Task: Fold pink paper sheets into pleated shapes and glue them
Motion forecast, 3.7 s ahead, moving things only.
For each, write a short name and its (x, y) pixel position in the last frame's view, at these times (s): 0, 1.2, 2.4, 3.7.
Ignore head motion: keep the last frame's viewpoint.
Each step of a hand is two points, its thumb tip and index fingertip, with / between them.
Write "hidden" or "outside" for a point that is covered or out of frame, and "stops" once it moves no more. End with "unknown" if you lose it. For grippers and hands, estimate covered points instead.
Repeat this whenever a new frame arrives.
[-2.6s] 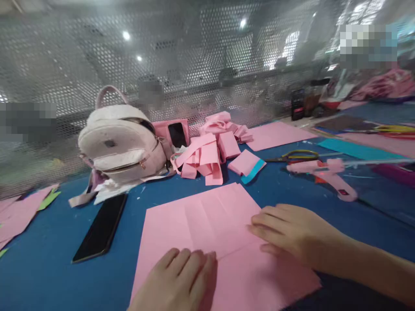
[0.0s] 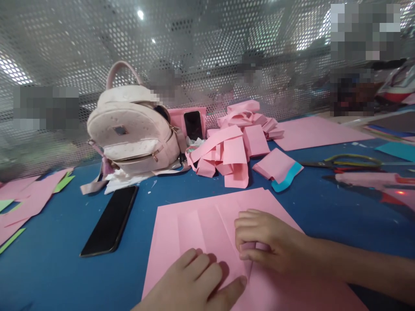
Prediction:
creased pink paper sheet: (214, 242) (230, 255) outside (267, 301)
left hand: (230, 290)/(247, 275) (200, 309)/(206, 291) unknown
right hand: (237, 252)/(252, 259) (266, 299)/outside unknown

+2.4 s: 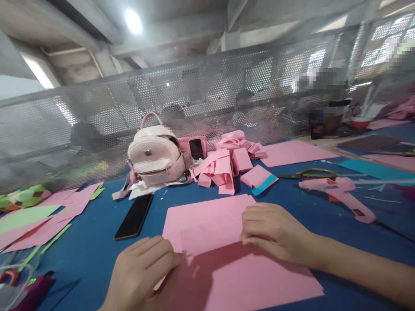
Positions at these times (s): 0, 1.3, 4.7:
creased pink paper sheet: (215, 233) (219, 222) (216, 219)
left hand: (178, 256)/(185, 264) (193, 236)/(201, 237) (205, 142)/(204, 142)
right hand: (244, 236)/(249, 243) (256, 229)/(261, 237) (243, 222)/(239, 229)

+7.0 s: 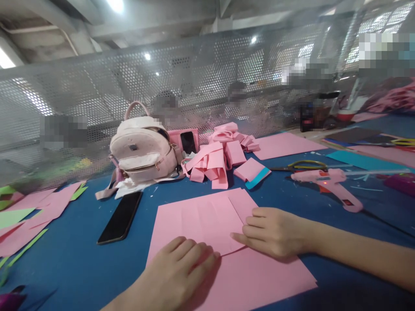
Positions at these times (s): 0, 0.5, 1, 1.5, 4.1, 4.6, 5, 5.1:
creased pink paper sheet: (213, 228) (209, 222) (205, 214) (203, 218) (206, 217) (207, 215) stops
left hand: (208, 267)/(219, 254) (217, 252)/(226, 244) (216, 231)/(222, 234) (213, 232)/(221, 235) (218, 237)/(227, 236) (219, 249)/(229, 234) (215, 239)/(228, 232) (216, 241)/(229, 233)
right hand: (246, 236)/(233, 234) (237, 239)/(229, 240) (223, 227)/(228, 230) (223, 229)/(230, 221) (225, 218)/(223, 217) (230, 225)/(223, 226) (244, 214)/(235, 217) (245, 210)/(236, 213)

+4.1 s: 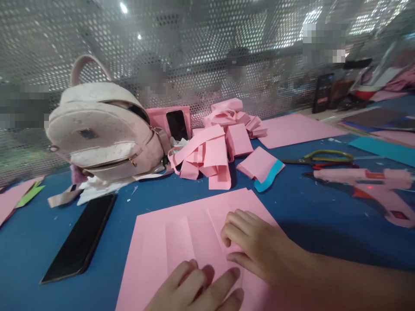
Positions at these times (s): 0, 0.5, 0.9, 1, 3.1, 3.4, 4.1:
creased pink paper sheet: (202, 249) (205, 254) (205, 249) (206, 248) hidden (209, 244) (214, 296)
left hand: (226, 297)/(239, 288) outside/(244, 295) (222, 308)/(243, 291) (223, 310)/(245, 292) unknown
right hand: (232, 249)/(231, 250) (251, 295)/(236, 285) (266, 251)/(249, 250) (268, 244)/(250, 243) unknown

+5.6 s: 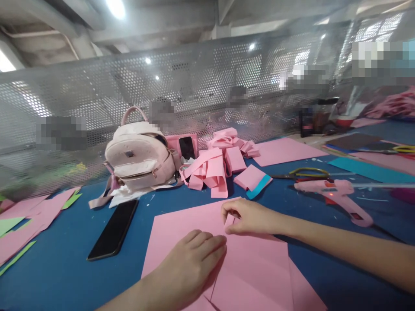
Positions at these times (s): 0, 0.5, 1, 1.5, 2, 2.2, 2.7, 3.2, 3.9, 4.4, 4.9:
creased pink paper sheet: (233, 255) (225, 239) (222, 236) (225, 239) (226, 241) (228, 242) (237, 247) (239, 247) (235, 246) (243, 268) (252, 302)
left hand: (217, 262)/(231, 248) (216, 245)/(222, 236) (212, 237)/(219, 234) (213, 239)/(221, 234) (213, 242)/(221, 235) (219, 248)/(225, 235) (228, 255)/(238, 234) (233, 268)/(239, 234) (212, 259)/(236, 234) (221, 251)/(246, 246) (234, 251)/(228, 248)
right hand: (230, 231)/(226, 225) (225, 223)/(227, 229) (224, 222)/(227, 230) (229, 225)/(230, 231) (231, 226)/(235, 231) unknown

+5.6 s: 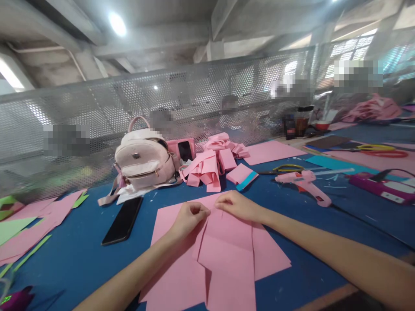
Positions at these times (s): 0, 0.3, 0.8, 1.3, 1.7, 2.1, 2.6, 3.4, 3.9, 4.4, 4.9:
creased pink paper sheet: (226, 246) (224, 246) (215, 234) (214, 219) (213, 217) (214, 216) (214, 215) (212, 213) (209, 210) (209, 214) (211, 228)
left hand: (215, 211)/(207, 220) (214, 208)/(209, 215) (209, 213)/(192, 222) (197, 196)/(190, 208) (200, 200)/(185, 210) (199, 196)/(185, 207) (201, 200)/(188, 211) (198, 211)/(196, 211) (194, 205)/(192, 207) (198, 203)/(187, 209) (198, 221)/(195, 213)
right hand: (214, 207)/(222, 215) (215, 202)/(219, 209) (217, 201)/(218, 201) (220, 189)/(226, 192) (220, 187)/(226, 192) (220, 188)/(223, 191) (221, 184)/(227, 190) (221, 191)/(224, 187) (221, 194)/(219, 186) (219, 198)/(221, 194) (217, 204)/(230, 206)

